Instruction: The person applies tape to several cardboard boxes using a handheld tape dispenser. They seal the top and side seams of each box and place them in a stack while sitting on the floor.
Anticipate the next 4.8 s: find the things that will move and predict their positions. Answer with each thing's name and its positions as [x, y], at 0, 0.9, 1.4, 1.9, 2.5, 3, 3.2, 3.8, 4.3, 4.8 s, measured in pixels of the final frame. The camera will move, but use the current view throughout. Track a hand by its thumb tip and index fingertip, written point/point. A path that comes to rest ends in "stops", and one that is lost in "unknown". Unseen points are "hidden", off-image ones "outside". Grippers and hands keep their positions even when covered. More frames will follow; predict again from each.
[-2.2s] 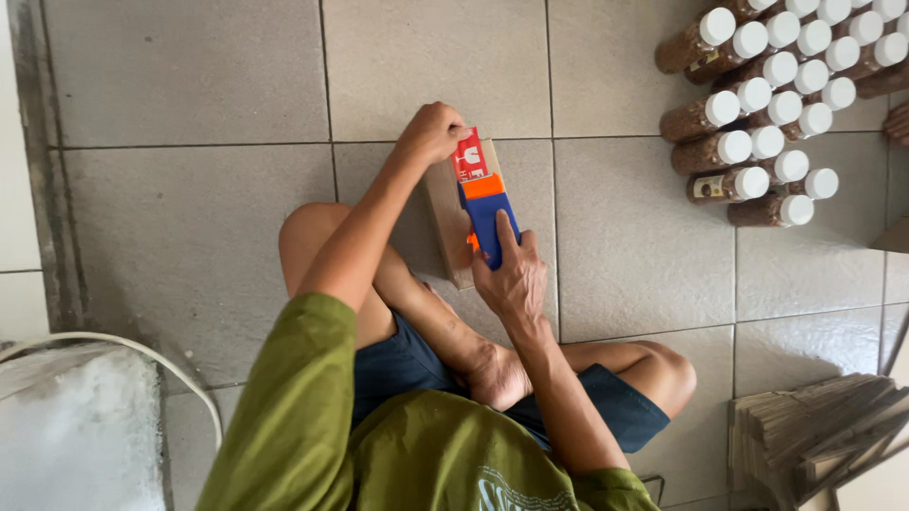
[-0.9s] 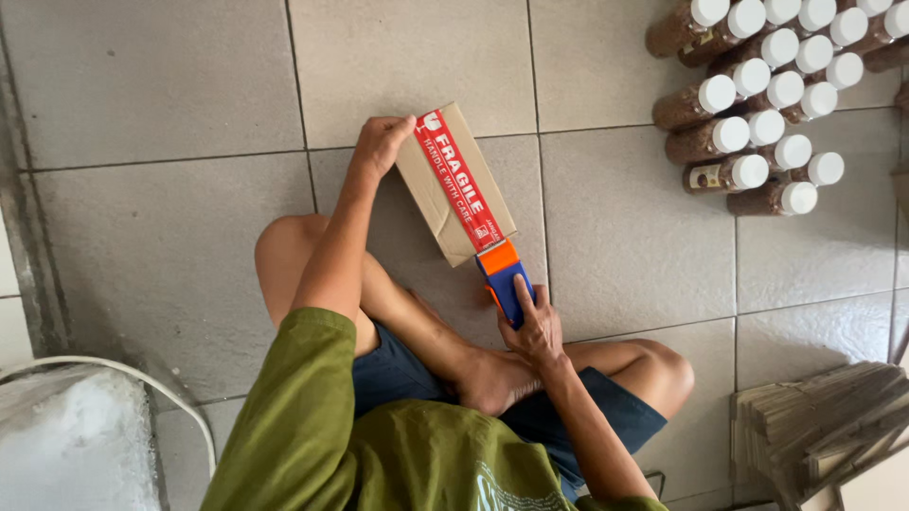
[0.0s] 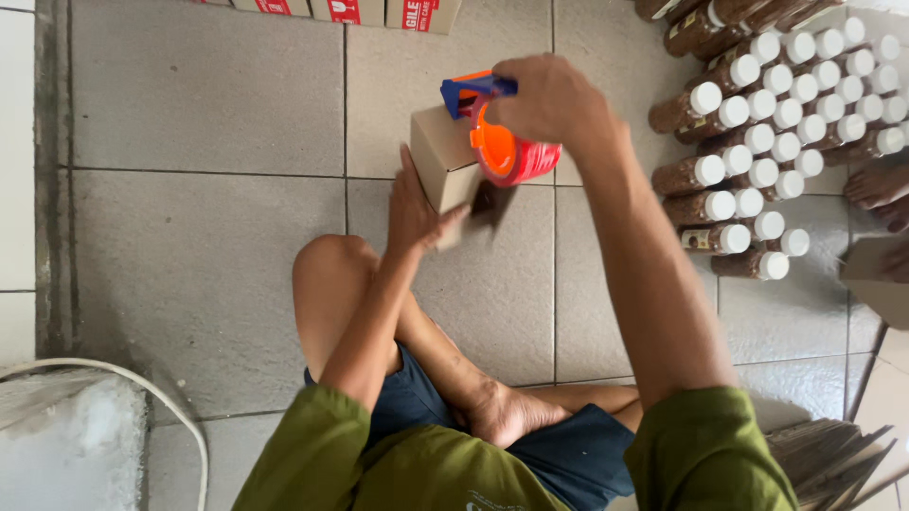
blue and orange tape dispenser with red tape: [497, 128] [523, 312] [529, 291] [534, 232] [528, 250] [525, 333] [566, 350] [674, 420] [763, 459] [692, 332]
small cardboard box: [454, 173] [481, 202] [488, 202] [503, 170] [500, 140] outside hidden hidden hidden hidden
small cardboard box: [881, 278] [881, 278] [881, 278] [881, 278] [881, 278] [881, 278] [881, 278] [881, 278] [881, 278] [726, 299]
left hand: [473, 209]/[404, 146] [474, 203]/[479, 197] [459, 146]/[447, 146] [499, 218]/[489, 144] [517, 157]/[513, 76] outside outside [510, 307]/[515, 282] [494, 329]/[510, 300] [619, 304]/[652, 284]
right hand: [501, 117]/[499, 106] [517, 352]/[532, 314] [517, 328]/[537, 294] [523, 280]/[543, 232] [508, 235]/[518, 222] [539, 349]/[544, 316] [580, 369]/[593, 340] [682, 444]/[702, 436] [742, 482]/[790, 488] [682, 352]/[724, 340]

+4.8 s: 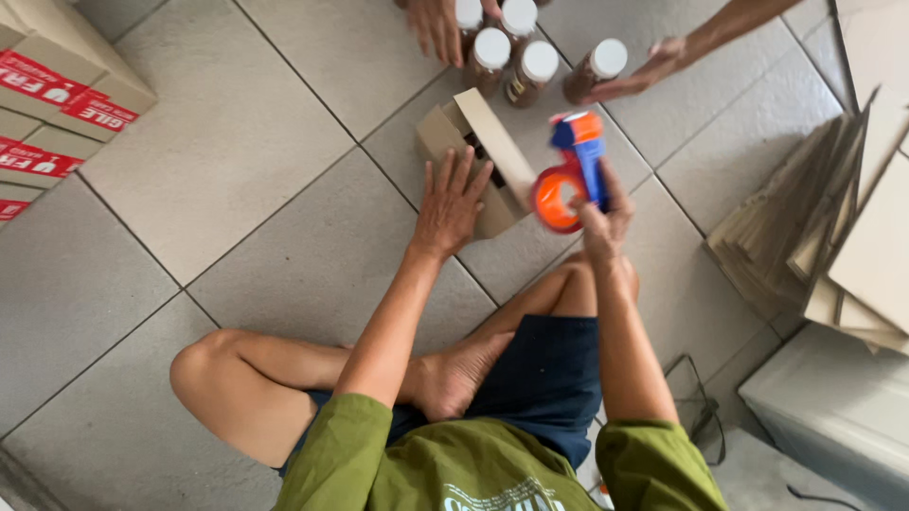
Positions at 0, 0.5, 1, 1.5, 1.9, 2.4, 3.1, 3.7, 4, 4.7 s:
blue and orange tape dispenser with red tape: [572, 175] [403, 195] [393, 207] [350, 193] [342, 184] [341, 183] [455, 260] [282, 168] [222, 153] [401, 269]
small cardboard box: [476, 162] [333, 211] [337, 230] [344, 219] [342, 209] [345, 203] [349, 203] [284, 203] [294, 214] [292, 203]
left hand: [482, 206]/[491, 167] [401, 249]/[390, 217] [360, 174]/[368, 178] [307, 151]/[307, 164] [314, 138]/[318, 139] [319, 141]/[325, 164] [290, 174]/[315, 191] [345, 232]/[250, 210] [329, 233]/[326, 200] [271, 201]/[236, 182]
right hand: [577, 200]/[606, 158] [433, 235]/[426, 187] [422, 244]/[408, 202] [355, 221]/[358, 183] [364, 220]/[350, 181] [358, 220]/[346, 182] [470, 295]/[462, 254] [272, 178]/[260, 138] [191, 161]/[216, 138] [419, 304]/[406, 267]

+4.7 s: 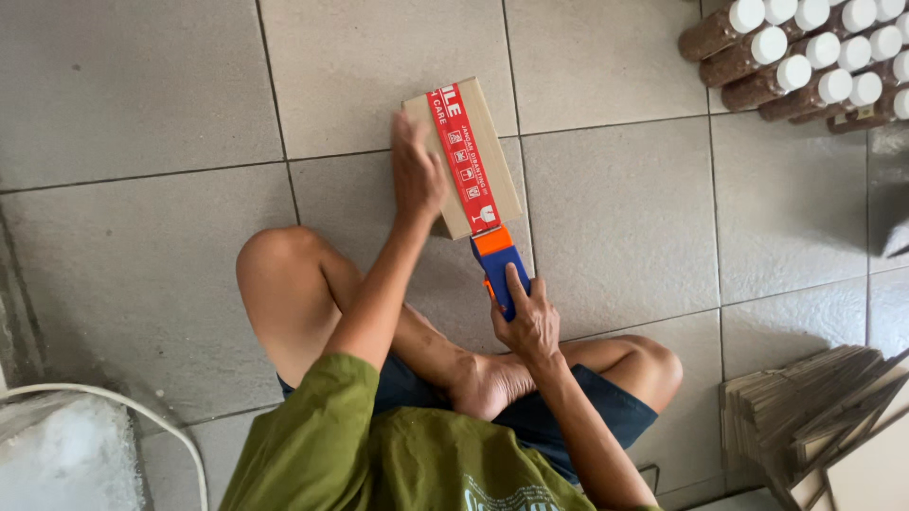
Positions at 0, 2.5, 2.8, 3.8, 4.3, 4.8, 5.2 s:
blue and orange tape dispenser with red tape: [500, 270] [549, 319] [552, 321] [544, 316] [541, 315] [556, 307] [555, 308]
small cardboard box: [462, 159] hidden hidden outside stops
right hand: [496, 309]/[508, 271] [566, 335]/[567, 312] [562, 336]/[570, 309] [558, 326]/[563, 301] [555, 327]/[562, 301] [578, 321]/[574, 297] [576, 321]/[573, 297]

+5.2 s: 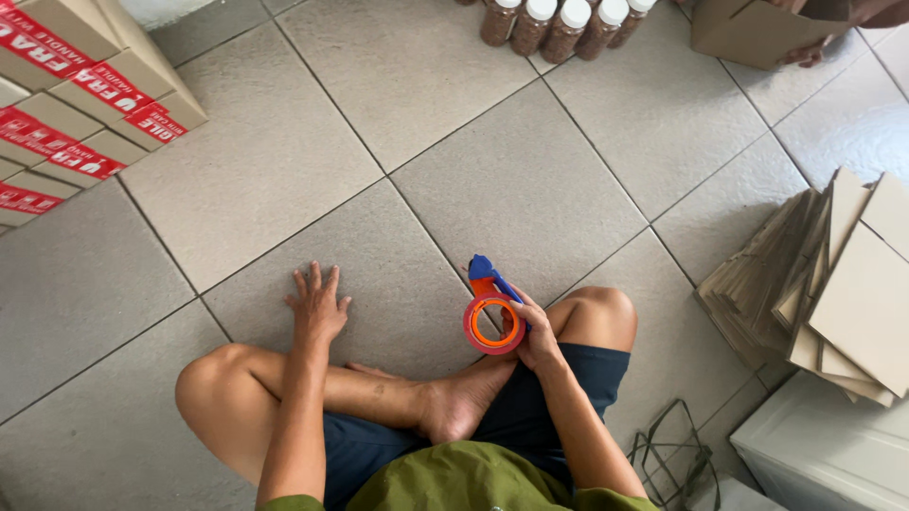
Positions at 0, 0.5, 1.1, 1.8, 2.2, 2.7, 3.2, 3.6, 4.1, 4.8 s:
blue and orange tape dispenser with red tape: [493, 307] [491, 309] [488, 310] [486, 313] [484, 313] [483, 313] [698, 232] [699, 179] [466, 216] [423, 260]
small cardboard box: [760, 33] [760, 33] [760, 33] [760, 33] [760, 33] [760, 33] [760, 33] [760, 33] [409, 232] [307, 283]
left hand: [352, 305]/[338, 273] [351, 306]/[336, 272] [350, 306]/[336, 272] [350, 307]/[336, 272] [349, 307]/[335, 273] [349, 306]/[335, 272] [348, 306]/[334, 276] [350, 302]/[341, 271] [427, 268]/[426, 241] [414, 306]/[405, 282]
right hand: [514, 308]/[507, 288] [512, 312]/[505, 289] [506, 312]/[501, 288] [501, 313]/[500, 289] [499, 314]/[499, 291] [497, 318]/[496, 292] [681, 267]/[732, 248] [725, 177]/[739, 158] [482, 226]/[489, 194] [447, 287]/[450, 248]

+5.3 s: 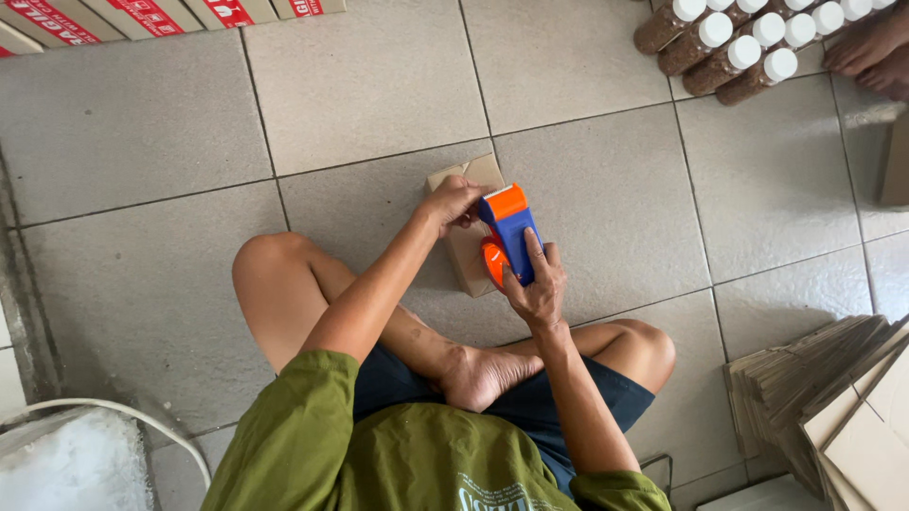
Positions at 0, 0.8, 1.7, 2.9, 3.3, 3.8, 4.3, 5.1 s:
blue and orange tape dispenser with red tape: [507, 236] [487, 204] [523, 279] [446, 120] [443, 123] [447, 131] [500, 287] [483, 206]
small cardboard box: [469, 230] [473, 217] [481, 179] [456, 205] [458, 205] [448, 186] [447, 170] [446, 184]
left hand: [505, 188]/[500, 204] [472, 154]/[474, 137] [503, 215]/[506, 180] [455, 221]/[458, 191] [455, 217]/[487, 179] [440, 189]/[457, 173] [437, 176]/[439, 171] [406, 139]/[402, 131]
right hand: [510, 274]/[529, 239] [482, 242]/[495, 207] [522, 320]/[532, 281] [430, 118]/[450, 111] [421, 117]/[446, 109] [429, 127]/[442, 115] [493, 331]/[509, 293] [479, 260]/[491, 208]

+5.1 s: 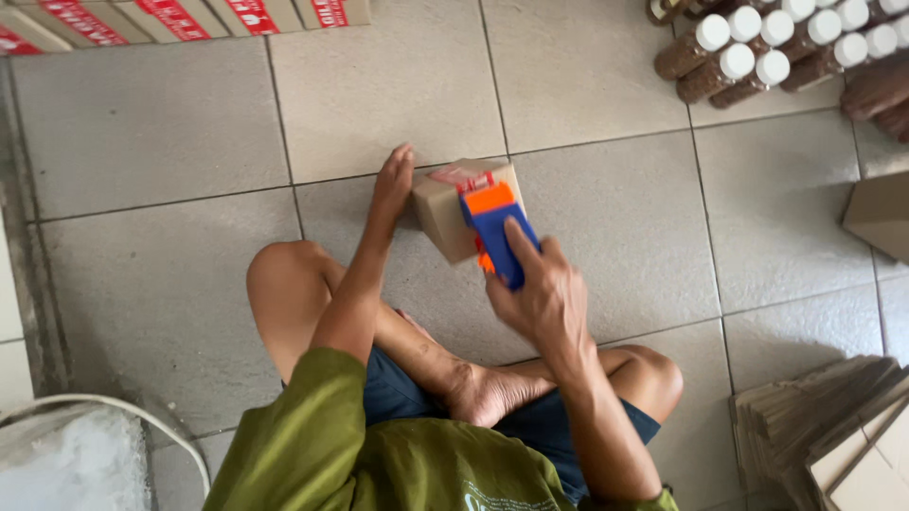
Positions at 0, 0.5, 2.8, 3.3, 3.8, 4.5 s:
blue and orange tape dispenser with red tape: [497, 231] [502, 277] [487, 308] [642, 396] [676, 272] [509, 268]
small cardboard box: [462, 207] [451, 170] hidden hidden hidden hidden
small cardboard box: [881, 216] [881, 216] [881, 216] [710, 255] [518, 258] [471, 267]
left hand: [422, 159]/[418, 148] [463, 219]/[436, 151] unknown
right hand: [491, 285]/[506, 234] [497, 321]/[507, 271] [500, 320]/[507, 288] [657, 441]/[662, 396] [665, 311]/[718, 285] [511, 311]/[526, 271]

